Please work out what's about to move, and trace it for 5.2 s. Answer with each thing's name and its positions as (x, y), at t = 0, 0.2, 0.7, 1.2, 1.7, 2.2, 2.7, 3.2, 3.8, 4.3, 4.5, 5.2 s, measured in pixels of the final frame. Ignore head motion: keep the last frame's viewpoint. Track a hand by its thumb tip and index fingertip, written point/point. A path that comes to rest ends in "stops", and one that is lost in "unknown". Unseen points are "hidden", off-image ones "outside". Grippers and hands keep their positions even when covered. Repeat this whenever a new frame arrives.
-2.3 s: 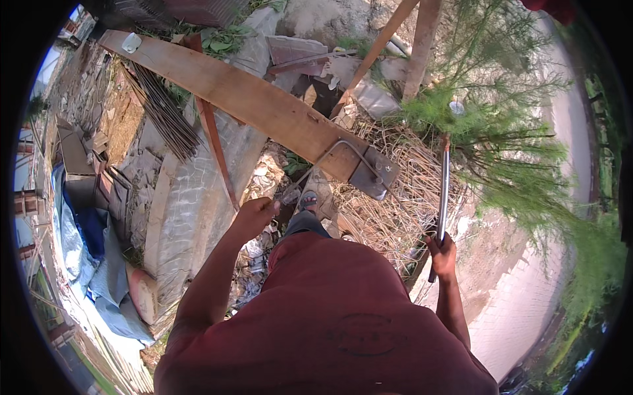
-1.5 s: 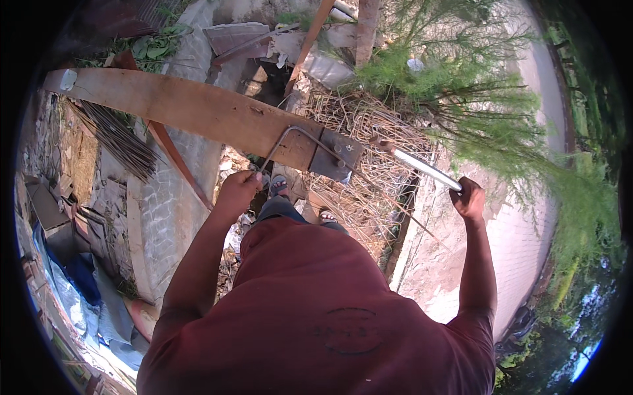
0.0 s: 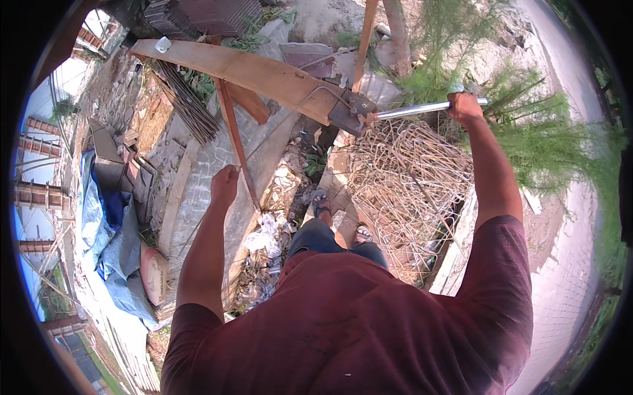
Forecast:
bent steel rebar rod: (338, 98) (338, 96) (320, 184) (340, 96) (342, 92) (341, 92) (325, 100) (323, 33) outside outside outside (182, 205)
chrome-handled rebar bending tool: (420, 109) (425, 115) (418, 165) (409, 157) (396, 171) (377, 186) (414, 176) (361, 129) (476, 162) (457, 62) (440, 49) (375, 150)
left hand: (237, 170)/(236, 171) (219, 195)/(222, 196) (227, 185)/(230, 192) (228, 184)/(229, 192) (219, 183)/(219, 191) (223, 187)/(223, 197) (236, 228)/(239, 237) (295, 178)/(308, 180) outside unknown
right hand: (451, 108)/(453, 106) (453, 119)/(454, 117) (437, 189)/(439, 188) (436, 193)/(447, 199) (417, 208)/(421, 223) (384, 223)/(385, 237) (398, 236)/(404, 243) (301, 205)/(314, 195) (416, 210)/(421, 217) (424, 121)/(429, 123) (412, 94)/(417, 99) (366, 190)/(371, 186)

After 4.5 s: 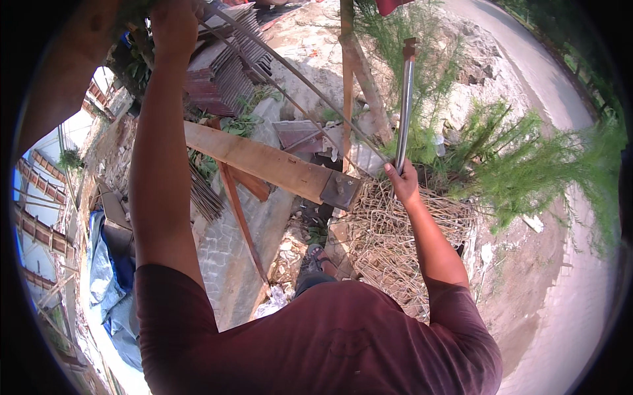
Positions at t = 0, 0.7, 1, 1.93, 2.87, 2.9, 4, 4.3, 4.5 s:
bent steel rebar rod: (220, 15) (200, 277) (196, 52) (251, 154) (236, 145) (235, 144) (219, 135) (226, 146) (231, 146)
chrome-handled rebar bending tool: (405, 117) (365, 218) (389, 116) (398, 178) (365, 169) (369, 177) (373, 146) (368, 164) (369, 171)
left hand: outside (219, 271)/(206, 259) (192, 40)/(182, 66) (250, 155)/(246, 161) (235, 156)/(233, 154) (235, 156)/(231, 154) (216, 144)/(223, 150) (222, 158)/(224, 164) (228, 157)/(227, 164)
right hand: (386, 164)/(392, 167) (361, 255)/(365, 251) (388, 155)/(395, 153) (404, 216)/(411, 212) (366, 205)/(377, 204) (369, 209)/(380, 205) (372, 190)/(385, 187) (370, 202)/(384, 200) (372, 207)/(385, 207)

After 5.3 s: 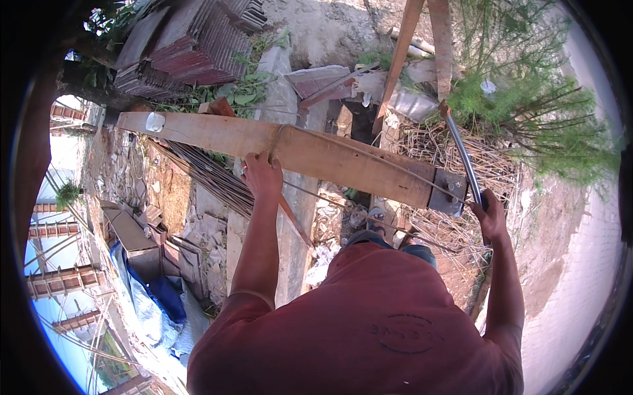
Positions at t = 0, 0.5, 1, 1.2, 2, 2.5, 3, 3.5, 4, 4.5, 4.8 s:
bent steel rebar rod: (276, 143) (293, 127) (287, 125) (298, 127) (314, 131) (286, 121) (285, 115) (284, 117) (276, 121) (255, 143) (238, 115)
chrome-handled rebar bending tool: (463, 158) (480, 155) (513, 193) (506, 173) (495, 161) (491, 234) (484, 229) (455, 209) (472, 210) (516, 201) (564, 181)
left hand: (275, 160)/(264, 151) (298, 143)/(274, 128) (286, 146)/(271, 129) (288, 156)/(283, 139) (286, 147)/(277, 127) (294, 145)/(272, 126) (301, 136)/(278, 119) (300, 135)/(278, 118) (272, 130)/(266, 117) (263, 127)/(256, 118) (246, 96)/(257, 102)
right hand: (474, 204)/(481, 201) (490, 199)/(495, 195) (537, 184)/(545, 185) (530, 159)/(535, 157) (517, 141)/(513, 135) (515, 255)/(516, 259) (501, 255)/(503, 253) (442, 246)/(444, 249) (446, 246)/(447, 253) (477, 239)/(475, 247) (522, 212)/(518, 220)

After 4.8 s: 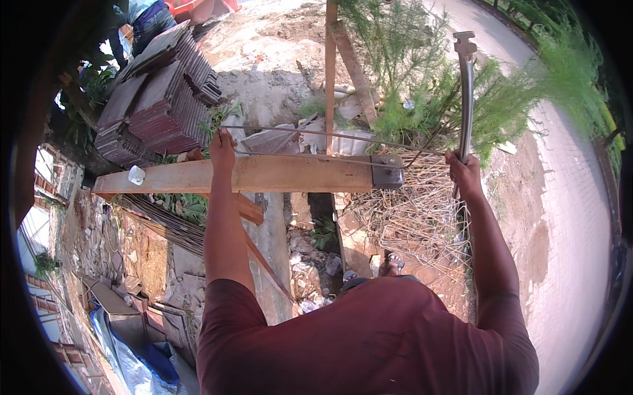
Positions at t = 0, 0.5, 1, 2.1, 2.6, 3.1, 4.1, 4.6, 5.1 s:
bent steel rebar rod: (224, 130) (239, 163) (247, 159) (234, 168) (232, 173) (226, 167) (247, 170) (250, 177) (386, 164)
chrome-handled rebar bending tool: (467, 111) (428, 133) (423, 148) (426, 143) (430, 153) (442, 175) (456, 184) (446, 193) (437, 189)
left hand: (224, 130)/(231, 136) (233, 167)/(230, 170) (245, 167)/(240, 167) (232, 172)/(220, 177) (230, 176)/(219, 180) (224, 173)/(209, 172) (346, 224)/(339, 217) (331, 249)/(326, 245) (347, 187)/(343, 183)
right hand: (449, 151)/(450, 160) (415, 164)/(419, 171) (412, 171)/(419, 180) (426, 117)/(431, 112) (431, 128)/(437, 125) (458, 154)/(464, 155) (446, 213)/(449, 223) (449, 217)/(455, 225) (447, 213)/(452, 219)

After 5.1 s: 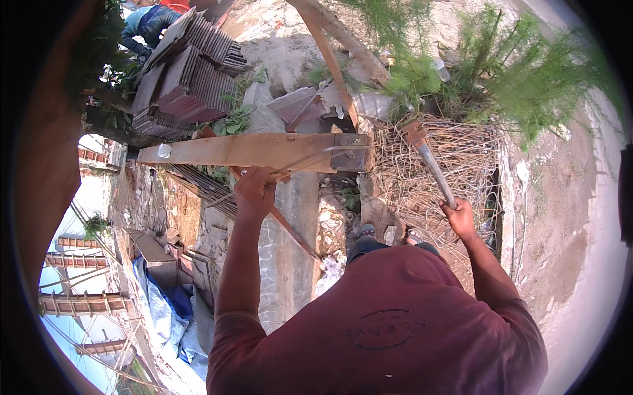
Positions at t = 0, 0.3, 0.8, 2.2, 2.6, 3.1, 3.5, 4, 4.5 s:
bent steel rebar rod: (331, 149) (342, 147) (335, 148) (346, 152) (345, 155) (347, 153) (349, 153) (340, 147) (348, 136)
chrome-handled rebar bending tool: (435, 172) (438, 166) (446, 180) (432, 191) (429, 196) (421, 122) (423, 125) (421, 122) (416, 197)
left hand: (278, 177)/(275, 173) (294, 177)/(294, 190) (294, 175)/(294, 188) (300, 178)/(299, 194) (300, 180)/(298, 197) (303, 179)/(302, 195) (306, 182)/(304, 199) (298, 173)/(297, 189) (308, 161)/(306, 177)
right hand: (442, 204)/(448, 212) (445, 197)/(453, 207) (454, 209)/(460, 218) (461, 204)/(475, 198) (443, 208)/(458, 206) (429, 100)/(432, 93) (429, 102)/(432, 95) (459, 99)/(459, 95) (441, 233)/(459, 243)

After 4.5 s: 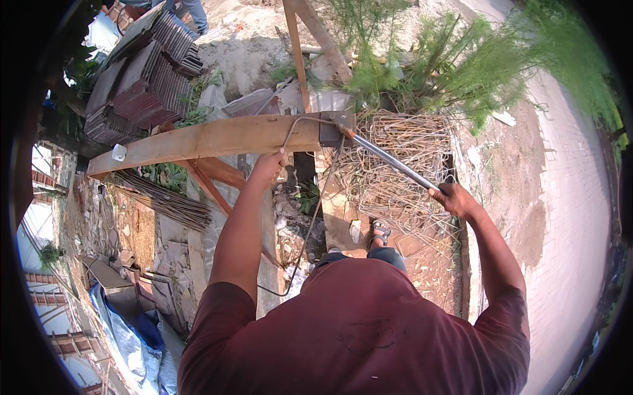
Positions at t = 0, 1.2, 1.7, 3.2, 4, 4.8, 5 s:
bent steel rebar rod: (322, 120) (374, 221) (463, 138) hidden hidden hidden hidden
chrome-handled rebar bending tool: (398, 165) (445, 309) (438, 225) (224, 139) (228, 136) (229, 137) (221, 141)
left hand: (283, 148)/(281, 165) (357, 234)/(350, 236) (450, 140)/(448, 126) (283, 306)/(281, 307) (261, 257)/(263, 258) (278, 286)/(281, 289) (287, 293)/(288, 294)
right hand: (429, 191)/(443, 201) (449, 321)/(450, 320) (441, 244)/(444, 249) (245, 146)/(247, 127) (252, 141)/(256, 123) (251, 145)/(252, 126) (250, 143)/(251, 125)

